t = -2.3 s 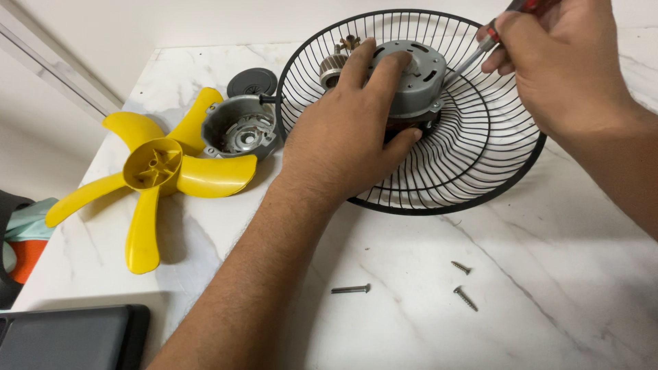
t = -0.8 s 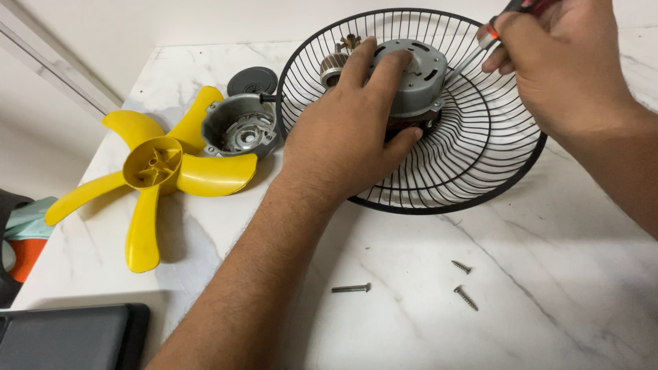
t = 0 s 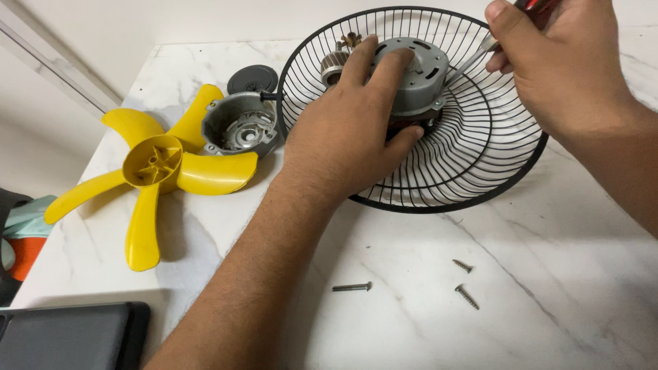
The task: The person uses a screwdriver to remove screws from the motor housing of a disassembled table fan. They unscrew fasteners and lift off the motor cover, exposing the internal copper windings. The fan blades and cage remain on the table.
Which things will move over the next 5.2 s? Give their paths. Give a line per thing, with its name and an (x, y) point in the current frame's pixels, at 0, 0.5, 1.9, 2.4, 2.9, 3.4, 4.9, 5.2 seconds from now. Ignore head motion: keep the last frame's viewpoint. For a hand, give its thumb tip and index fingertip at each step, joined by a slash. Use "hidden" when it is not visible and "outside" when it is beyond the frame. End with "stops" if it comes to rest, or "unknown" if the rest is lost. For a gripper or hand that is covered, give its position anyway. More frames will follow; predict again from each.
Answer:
right hand: (501, 9)/(500, 14) (503, 12)/(499, 14) (503, 22)/(489, 18) (493, 19)/(491, 23) (491, 12)/(493, 13) (507, 7)/(497, 13) (506, 13)/(497, 13) (520, 10)/(501, 14)

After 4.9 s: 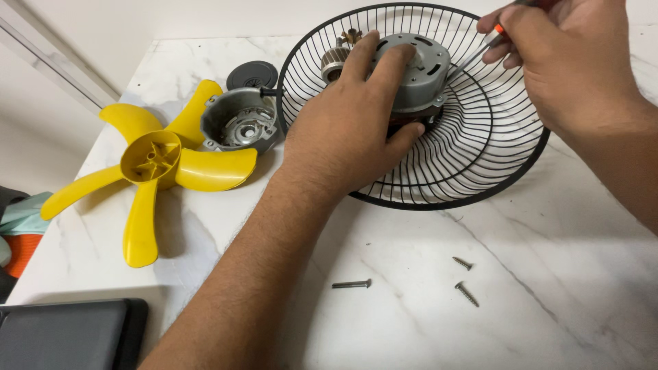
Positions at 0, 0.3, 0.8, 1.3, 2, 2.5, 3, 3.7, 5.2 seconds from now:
red and black screwdriver: (500, 29) (502, 30) (504, 24) (511, 19) (509, 19) (503, 27) (506, 22) (498, 32) (516, 19)
fan motor with grey housing and copper windings: (412, 78) (413, 78) (415, 76) (415, 75) (418, 82) (413, 82) (412, 83) (410, 84) (392, 76)
left hand: (413, 132)/(400, 49) (412, 133)/(401, 49) (414, 130)/(401, 43) (412, 129)/(401, 45) (429, 117)/(424, 40) (428, 107)/(418, 42) (428, 110)/(418, 41) (422, 129)/(418, 41) (366, 21)/(398, 51)
right hand: (511, 7)/(501, 8) (525, 5)/(505, 8) (526, 9)/(511, 1) (527, 2)/outside (500, 14)/outside (507, 15)/outside (487, 26)/outside (508, 20)/outside outside

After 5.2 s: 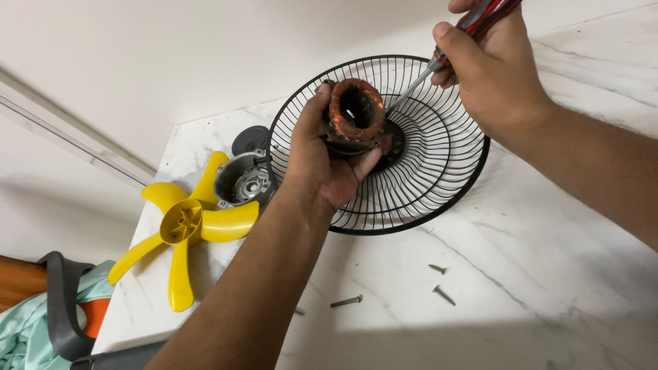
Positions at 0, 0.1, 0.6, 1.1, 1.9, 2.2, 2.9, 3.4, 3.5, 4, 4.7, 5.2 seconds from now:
red and black screwdriver: (441, 57) (440, 58) (441, 58) (434, 63) (445, 68) (422, 80) (389, 162) (410, 99) (416, 82) (411, 82) (405, 100) (401, 114)
fan motor with grey housing and copper windings: (353, 119) (352, 117) (333, 104) (322, 102) (336, 116) (335, 116) (335, 114) (354, 127) (366, 128) (378, 133) (372, 136) (369, 137)
left hand: (319, 85)/(356, 97) (317, 86)/(359, 97) (293, 80)/(342, 92) (275, 65)/(325, 87) (312, 83)/(338, 96) (310, 85)/(334, 98) (309, 84)/(330, 96) (328, 91)/(343, 109) (341, 90)/(347, 117) (352, 99)/(338, 120) (343, 102)/(326, 108) (346, 100)/(327, 109)
right hand: (442, 29)/(457, 8) (439, 31)/(456, 9) (443, 29)/(457, 11) (428, 42)/(442, 23) (428, 38)/(441, 40) (394, 111)/(416, 113) (400, 175)/(391, 161) (406, 120)/(405, 106) (402, 108)/(407, 98) (400, 108)/(399, 101) (392, 128)/(405, 116) (393, 136)/(395, 120)

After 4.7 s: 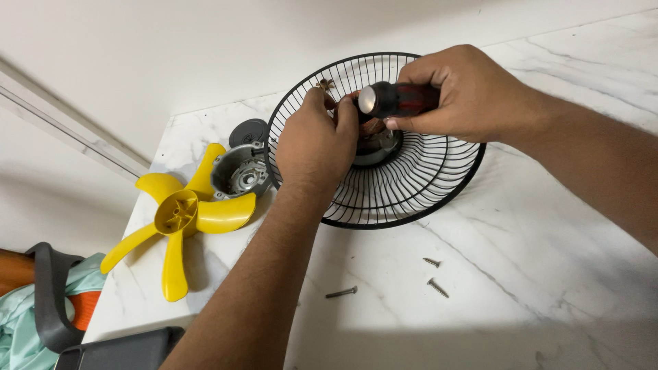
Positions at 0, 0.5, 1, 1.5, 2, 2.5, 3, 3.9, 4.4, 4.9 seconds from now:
red and black screwdriver: (407, 100) (403, 114) (454, 16) (433, 39) (427, 37) (431, 27) (439, 32) (440, 60) (438, 64) (446, 41)
fan motor with grey housing and copper windings: (373, 135) (370, 136) (369, 127) stops
left hand: (345, 101)/(328, 107) (349, 98)/(329, 107) (347, 99)/(329, 93) (356, 98)/(343, 111) (357, 97)/(344, 111) (374, 125)/(345, 114) (397, 145)/(334, 120) (383, 164)/(340, 119) (380, 163)/(337, 121) (379, 164)/(334, 121)
right hand: (394, 128)/(407, 116) (394, 135)/(397, 119) outside outside/(422, 6) (418, 31)/outside (428, 31)/(428, 19) (428, 21)/(424, 25) (447, 8)/(428, 30) (442, 18)/(432, 39) (478, 7)/(440, 25)

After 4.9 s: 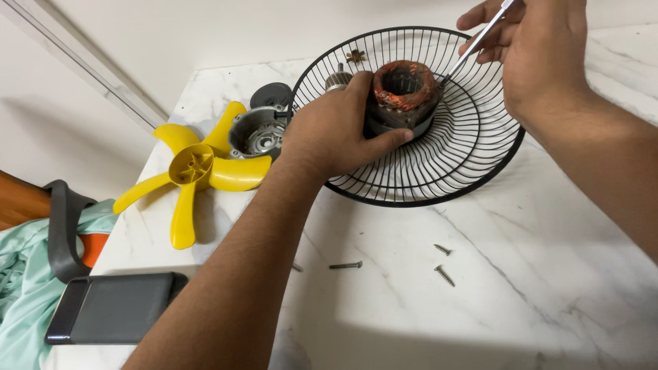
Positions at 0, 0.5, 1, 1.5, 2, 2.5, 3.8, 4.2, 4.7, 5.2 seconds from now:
red and black screwdriver: (501, 12) (494, 15) (509, 13) (510, 12) (512, 16) (516, 16) (478, 7) (467, 8) (474, 4) outside
right hand: outside outside outside outside (529, 1)/outside outside (466, 21)/outside (461, 33)/outside (463, 42)/outside (462, 44)/outside

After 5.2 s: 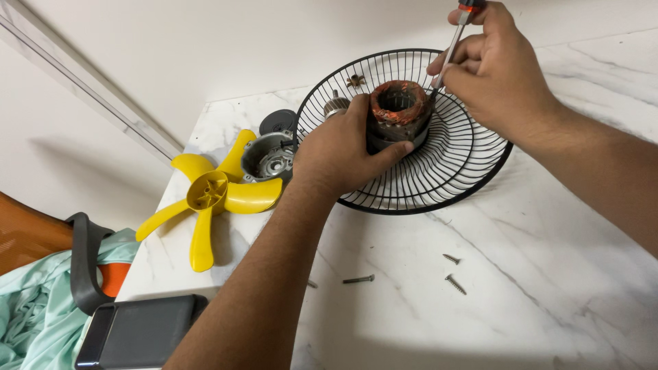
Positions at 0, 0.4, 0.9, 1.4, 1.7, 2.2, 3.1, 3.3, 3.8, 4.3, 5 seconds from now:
red and black screwdriver: (464, 18) (469, 18) (470, 18) (458, 17) (448, 16) (454, 18) (472, 21) (471, 16) (463, 16) (452, 18) (447, 21)
right hand: (450, 67)/(460, 10) (436, 67)/(442, 52) (438, 72)/(443, 55) (437, 76)/(436, 57) (434, 77)/(440, 60) (434, 79)/(442, 58) (437, 64)/(433, 42) (428, 71)/(435, 41) (431, 71)/(434, 49) (432, 76)/(432, 57) (431, 73)/(443, 63)

